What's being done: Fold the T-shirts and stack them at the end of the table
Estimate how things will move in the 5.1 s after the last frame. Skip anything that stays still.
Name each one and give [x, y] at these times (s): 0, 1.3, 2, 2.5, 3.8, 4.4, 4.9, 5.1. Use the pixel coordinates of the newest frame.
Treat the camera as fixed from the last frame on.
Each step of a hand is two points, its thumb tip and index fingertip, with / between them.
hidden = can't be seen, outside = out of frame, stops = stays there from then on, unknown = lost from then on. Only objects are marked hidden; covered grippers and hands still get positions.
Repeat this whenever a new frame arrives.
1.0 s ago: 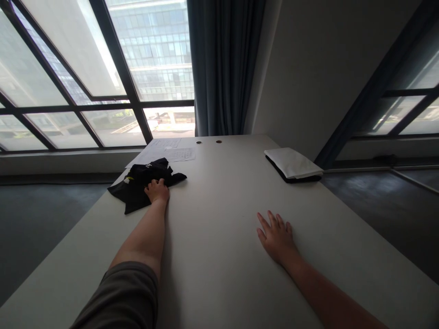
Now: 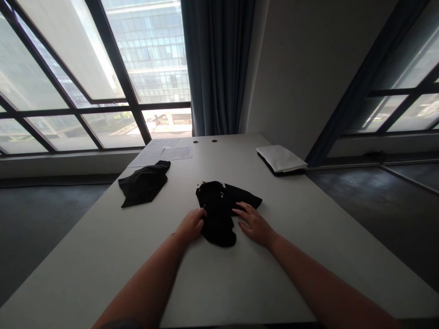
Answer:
black T-shirt with white and yellow print: [221, 208] [216, 207] [216, 211] [226, 208] [252, 239] [244, 230] [229, 209] [231, 211]
left hand: [201, 223]/[207, 221] [176, 202]/[175, 203] [192, 212]/[191, 207] [202, 214]/[201, 216] [227, 256]/[231, 254] [197, 217]/[198, 220] [194, 217]/[195, 212] [206, 236]/[209, 229]

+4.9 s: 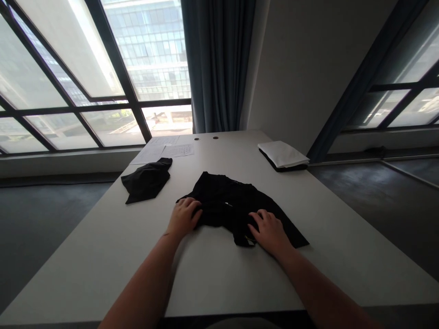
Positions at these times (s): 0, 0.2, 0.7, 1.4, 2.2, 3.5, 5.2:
black T-shirt with white and yellow print: [232, 203] [234, 205] [234, 206] [234, 208] [241, 244] [235, 232] [234, 230]
left hand: [198, 212]/[199, 207] [210, 230]/[213, 223] [185, 232]/[182, 232] [208, 258]/[212, 246] [211, 233]/[218, 234] [181, 188]/[173, 183] [205, 193]/[202, 184]
right hand: [249, 221]/[248, 213] [257, 220]/[255, 219] [269, 196]/[267, 192] [252, 239]/[250, 236] [277, 221]/[276, 213] [277, 189]/[278, 188] [277, 184]/[274, 177]

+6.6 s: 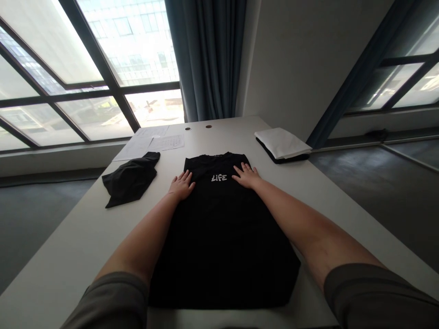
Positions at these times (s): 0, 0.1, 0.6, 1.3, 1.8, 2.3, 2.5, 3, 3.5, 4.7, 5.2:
black T-shirt with white and yellow print: [223, 224] [223, 222] [221, 224] [222, 233] [223, 232] [218, 232] [216, 231] [209, 228] [224, 229] [228, 215] [227, 214]
left hand: [195, 183]/[192, 173] [195, 181]/[192, 172] [176, 250]/[181, 230] [157, 281]/[161, 260] [155, 284]/[158, 269] [160, 268]/[159, 254] [160, 275]/[160, 269] [151, 279]/[150, 283] [175, 284]/[175, 286] [276, 273]/[283, 264] [285, 280]/[288, 275]
right hand: [232, 175]/[235, 166] [231, 174]/[235, 165] [267, 234]/[260, 219] [287, 273]/[275, 249] [304, 283]/[304, 284] [204, 208]/[207, 208] [176, 187]/[179, 184] [175, 178]/[178, 170] [199, 165]/[199, 166] [244, 165]/[240, 162] [241, 159]/[238, 160]

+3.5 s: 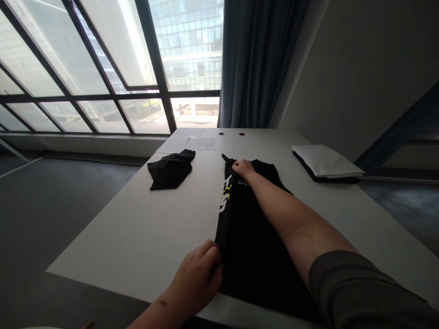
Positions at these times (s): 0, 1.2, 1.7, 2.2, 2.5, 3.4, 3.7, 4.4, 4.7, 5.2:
black T-shirt with white and yellow print: [257, 233] [259, 222] [259, 221] [249, 222] [248, 219] [250, 222] [250, 224] [255, 231] [251, 225] [250, 224]
left hand: [215, 267]/[216, 269] [316, 293]/[324, 287] [327, 304]/[329, 299] [259, 306]/[266, 289] [257, 292]/[259, 285] [214, 263]/[230, 257] [213, 260]/[228, 254] [224, 261]/[231, 257] [224, 236]/[222, 223] [223, 253]/[226, 231]
right hand: [234, 168]/[232, 169] [279, 177]/[274, 173] [277, 170]/[272, 171] [240, 172]/[241, 167] [249, 177]/[245, 170] [280, 283]/[265, 258] [286, 266]/[264, 250] [292, 273]/[290, 282] [281, 241]/[277, 232] [272, 258]/[262, 239]

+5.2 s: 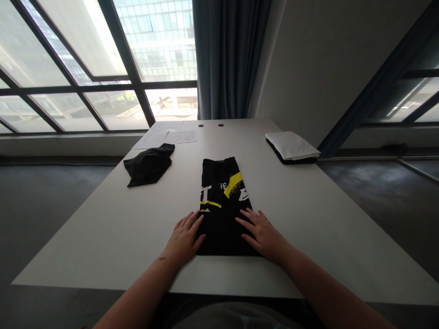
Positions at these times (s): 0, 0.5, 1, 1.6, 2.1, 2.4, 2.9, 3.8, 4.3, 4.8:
black T-shirt with white and yellow print: [225, 207] [226, 205] [224, 208] [228, 216] [227, 216] [228, 215] [228, 216] [225, 212] [226, 210] [228, 209]
left hand: [202, 235]/[204, 216] [205, 213]/[208, 198] [211, 169]/[209, 162] [202, 192]/[206, 187] [211, 198]/[214, 191] [205, 196]/[208, 195] [218, 187]/[219, 179] [208, 257]/[212, 244] [199, 236]/[210, 234] [203, 192]/[201, 199]
right hand: [243, 232]/[235, 218] [244, 208]/[239, 197] [233, 170]/[232, 164] [244, 186]/[241, 186] [244, 188]/[234, 186] [243, 181]/[238, 181] [230, 184]/[228, 175] [252, 252]/[244, 243] [262, 236]/[252, 232] [249, 193]/[249, 195]

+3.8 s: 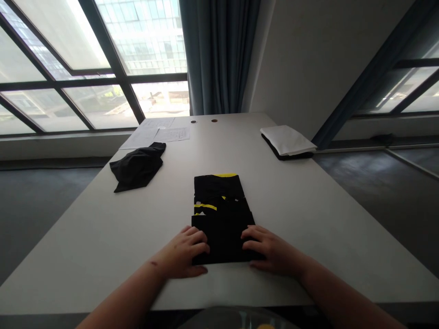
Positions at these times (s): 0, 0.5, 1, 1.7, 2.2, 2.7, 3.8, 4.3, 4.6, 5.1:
black T-shirt with white and yellow print: [222, 218] [222, 216] [225, 214] [219, 215] [221, 218] [224, 213] [222, 238] [223, 244] [226, 242] [270, 178]
left hand: [204, 269]/[208, 253] [194, 246]/[206, 243] [197, 196]/[195, 203] [209, 202]/[212, 191] [204, 200]/[206, 198] [226, 226]/[223, 208] [215, 210]/[210, 207] [212, 207]/[210, 214] [211, 208]/[209, 215] [212, 213]/[209, 217]
right hand: [251, 260]/[242, 251] [261, 242]/[250, 238] [246, 195]/[246, 197] [230, 207]/[233, 193] [237, 203]/[235, 187] [232, 206]/[231, 192] [231, 207]/[229, 202] [236, 222]/[224, 213] [237, 219]/[226, 205] [273, 164]/[259, 155]

